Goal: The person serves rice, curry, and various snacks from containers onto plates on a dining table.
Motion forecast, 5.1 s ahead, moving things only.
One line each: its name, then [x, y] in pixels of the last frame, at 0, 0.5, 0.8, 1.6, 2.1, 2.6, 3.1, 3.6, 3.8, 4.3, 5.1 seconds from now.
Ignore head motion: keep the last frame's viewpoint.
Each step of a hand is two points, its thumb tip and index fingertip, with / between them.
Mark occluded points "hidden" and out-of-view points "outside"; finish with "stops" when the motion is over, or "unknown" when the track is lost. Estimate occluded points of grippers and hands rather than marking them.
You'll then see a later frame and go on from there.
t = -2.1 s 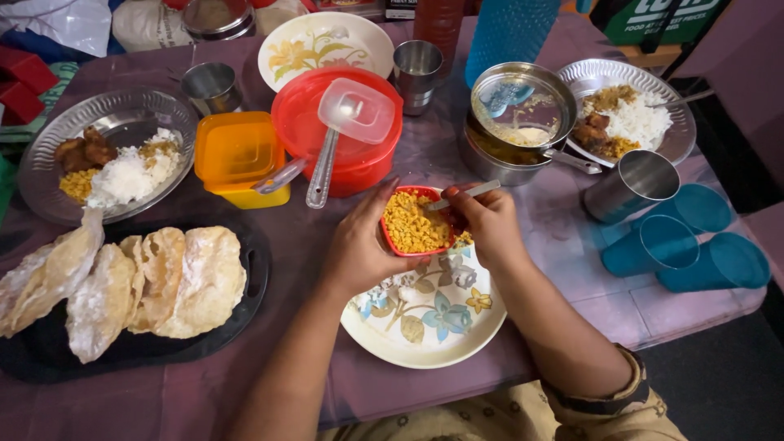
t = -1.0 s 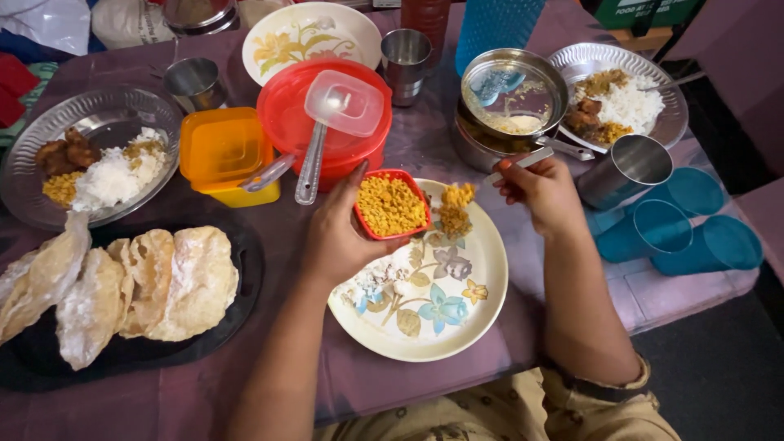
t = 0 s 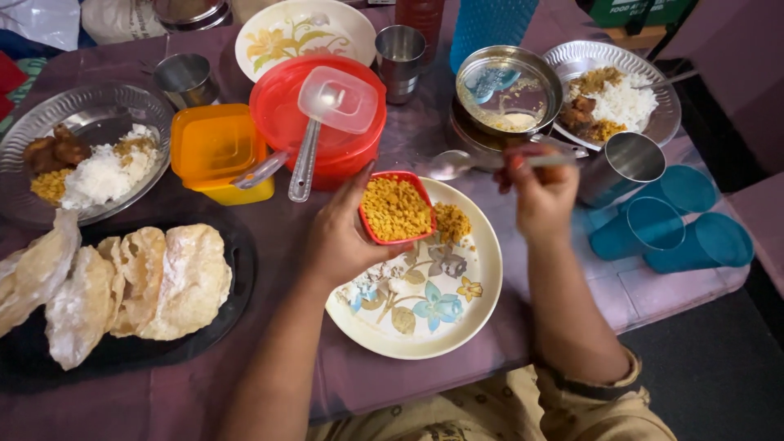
small red square container: [397, 208] [393, 207] [399, 211] [403, 215] [390, 207] [381, 202] [382, 203] [397, 217] [400, 218] [403, 218] [377, 202]
small steel spoon: [496, 162] [445, 187] [451, 186] [456, 183] [496, 173] [476, 193] [500, 162] [437, 192] [434, 198] [447, 191] [477, 197]
left hand: [408, 245]/[367, 159] [408, 244]/[362, 161] [412, 248]/[371, 169] [414, 257]/[381, 170] [405, 244]/[364, 167] [397, 237]/[352, 162] [397, 240]/[352, 162] [408, 256]/[369, 170] [410, 260]/[378, 173] [413, 260]/[380, 174] [394, 240]/[345, 158]
right hand: [513, 162]/[508, 157] [453, 187]/[448, 184] [452, 181]/[445, 182] [467, 172]/[459, 177] [515, 157]/[508, 163] [485, 188]/[480, 188] [513, 155]/[506, 156] [449, 188]/[443, 186] [439, 190]/[431, 193] [454, 181]/[447, 186] [487, 191]/[483, 189]

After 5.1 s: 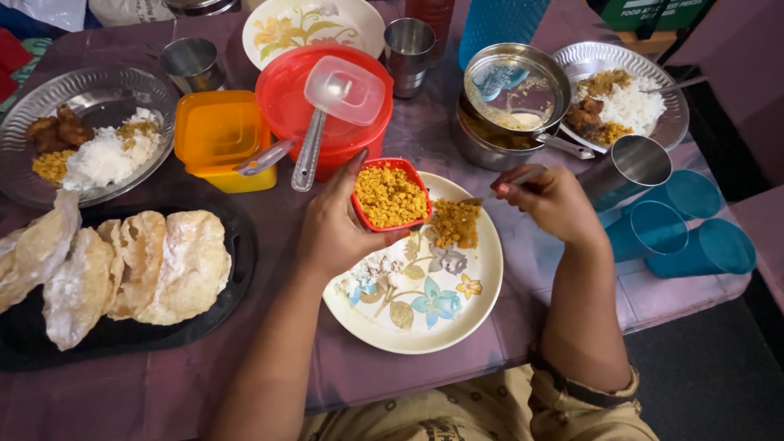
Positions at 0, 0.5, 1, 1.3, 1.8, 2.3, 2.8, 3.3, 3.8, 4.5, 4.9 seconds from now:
small red square container: [391, 195] [390, 193] [390, 193] [393, 195] [391, 195] [392, 197] [396, 197] [393, 199] [399, 207] [438, 154] [433, 139]
small steel spoon: [490, 195] [514, 166] [489, 203] [477, 245] [467, 252] [476, 247] [487, 253] [471, 239] [431, 172] [469, 139] [463, 138]
left hand: [407, 234]/[361, 148] [405, 233]/[360, 148] [407, 229]/[357, 146] [411, 230]/[360, 145] [410, 230]/[360, 145] [410, 231]/[361, 146] [413, 233]/[366, 149] [411, 233]/[363, 150] [411, 248]/[369, 149] [397, 227]/[361, 147] [392, 212]/[377, 166]
right hand: [501, 189]/[497, 187] [521, 164]/[519, 164] [503, 201]/[500, 195] [481, 246]/[479, 234] [467, 254]/[465, 242] [482, 251]/[481, 239] [487, 254]/[486, 241] [482, 237]/[481, 226] [452, 164]/[449, 160] [483, 145]/[471, 141] [461, 141]/[469, 134]

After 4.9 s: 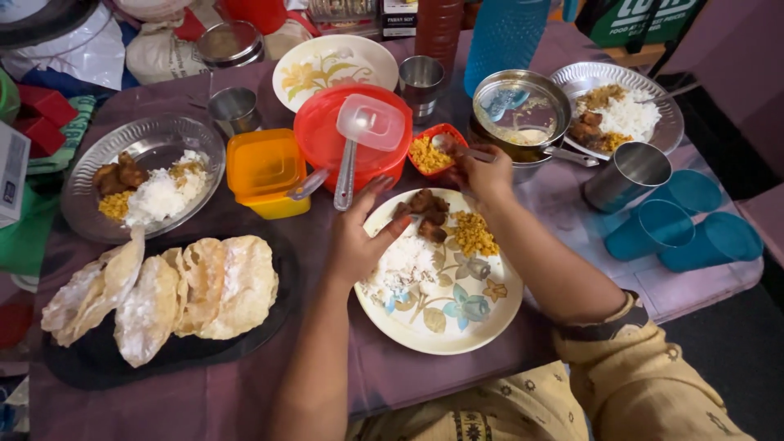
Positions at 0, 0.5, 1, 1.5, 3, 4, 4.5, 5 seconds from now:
clear square plastic lid: [371, 123] [371, 123] [356, 120] [404, 74] [425, 136] stops
round steel lid: [521, 109] [516, 107] [520, 109] [520, 109] [478, 67] [343, 118] stops
steel ladle: [566, 154] [566, 154] [566, 154] [566, 154] [566, 154] [566, 154] [539, 145] [533, 126]
left hand: [406, 221]/[389, 180] [396, 215]/[381, 187] [376, 204]/[372, 191] [374, 202]/[370, 189] [379, 210]/[378, 193] [369, 217]/[368, 199] [383, 214]/[377, 208] [388, 211]/[383, 204]
right hand: [462, 153]/[468, 146] [473, 164]/[476, 141] [364, 157]/[356, 83] [406, 123]/[416, 43] [487, 129]/[482, 118] [476, 133]/[480, 111] [551, 158]/[554, 151] [556, 135]/[559, 133]

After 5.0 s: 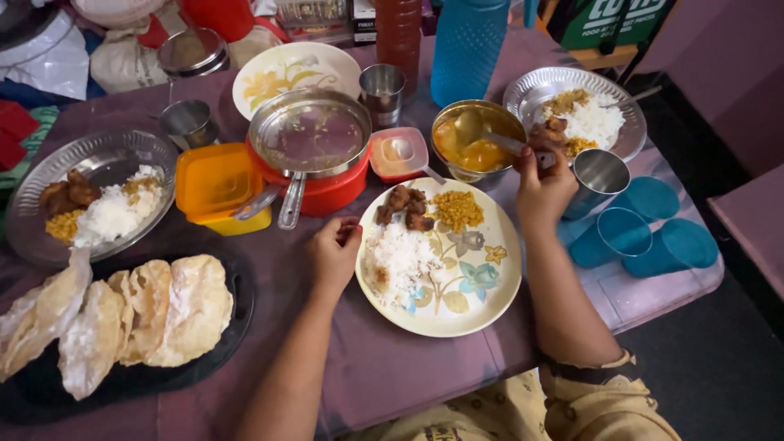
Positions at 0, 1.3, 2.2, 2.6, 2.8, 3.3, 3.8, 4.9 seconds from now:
steel ladle: [502, 141] [502, 157] [502, 156] [502, 163] [498, 163] [498, 163] [498, 163] [494, 149]
cream plate with blue flowers: [439, 257] [441, 273] [423, 260] [418, 261] [416, 258] [413, 254] [414, 252] [418, 250]
left hand: [359, 228]/[354, 221] [404, 195]/[396, 195] [336, 254]/[323, 244] [341, 227]/[338, 222] [337, 229]/[336, 223] [336, 231]/[337, 222] [336, 233]/[337, 223] [340, 224]/[338, 214]
right hand: [527, 149]/[530, 146] [526, 159]/[527, 158] [528, 159]/[528, 157] [509, 185]/[546, 166] [497, 256]/[517, 233] [458, 254]/[456, 227] [469, 262]/[461, 251] [519, 157]/[517, 154]

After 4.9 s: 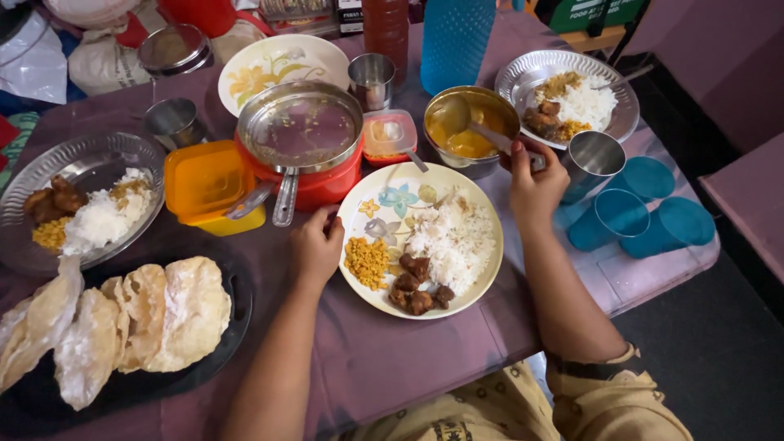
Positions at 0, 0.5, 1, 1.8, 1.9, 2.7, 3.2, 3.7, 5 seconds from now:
steel ladle: [492, 136] [495, 128] [500, 143] [514, 212] [515, 218] [518, 217] [520, 212] [500, 138] [536, 213]
right hand: [518, 143]/[515, 141] [524, 145]/[524, 143] [538, 152]/[533, 153] [574, 217]/[564, 215] [576, 223]/[564, 222] [575, 222]/[566, 219] [565, 228]/[560, 224] [530, 145]/[528, 142] [593, 224]/[583, 221]

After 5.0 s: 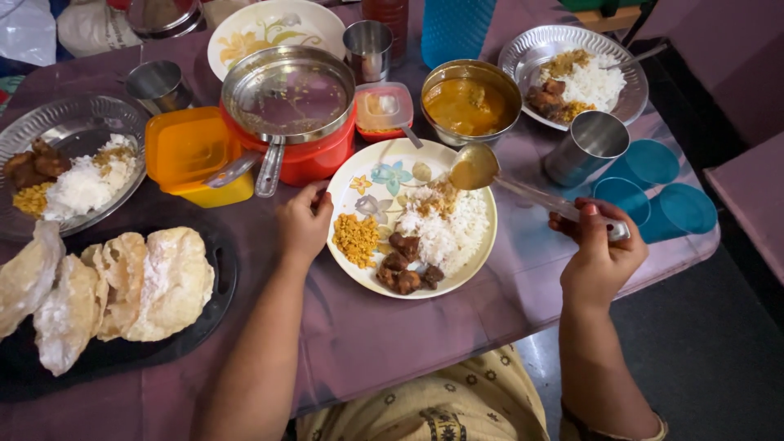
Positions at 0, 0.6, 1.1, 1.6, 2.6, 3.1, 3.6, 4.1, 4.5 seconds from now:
steel ladle: [534, 195] [532, 156] [497, 127] [492, 130] [492, 130] [492, 130] [492, 130] [492, 130] hidden
cream plate with blue flowers: [412, 219] [412, 221] [417, 219] [418, 221] [423, 229] [421, 229] [418, 232] [416, 227] [444, 256]
cream plate with pink and yellow flowers: [276, 37] [276, 37] [276, 37] [276, 37] [276, 37] [282, 42] [274, 33] outside [391, 75]
left hand: [329, 195]/[327, 183] [331, 195]/[328, 184] [340, 200]/[333, 185] [339, 195]/[333, 189] [218, 56]/[221, 53] [239, 65]/[235, 62] [233, 42]/[231, 34] outside [238, 107]/[247, 75]
right hand: [593, 208]/[582, 204] [591, 178]/[582, 171] [518, 156]/[517, 148] [480, 178]/[486, 182] [479, 185]/[485, 187] [477, 183]/[484, 186] [476, 181]/[481, 186] [479, 181]/[483, 186] [516, 200]/[515, 205]

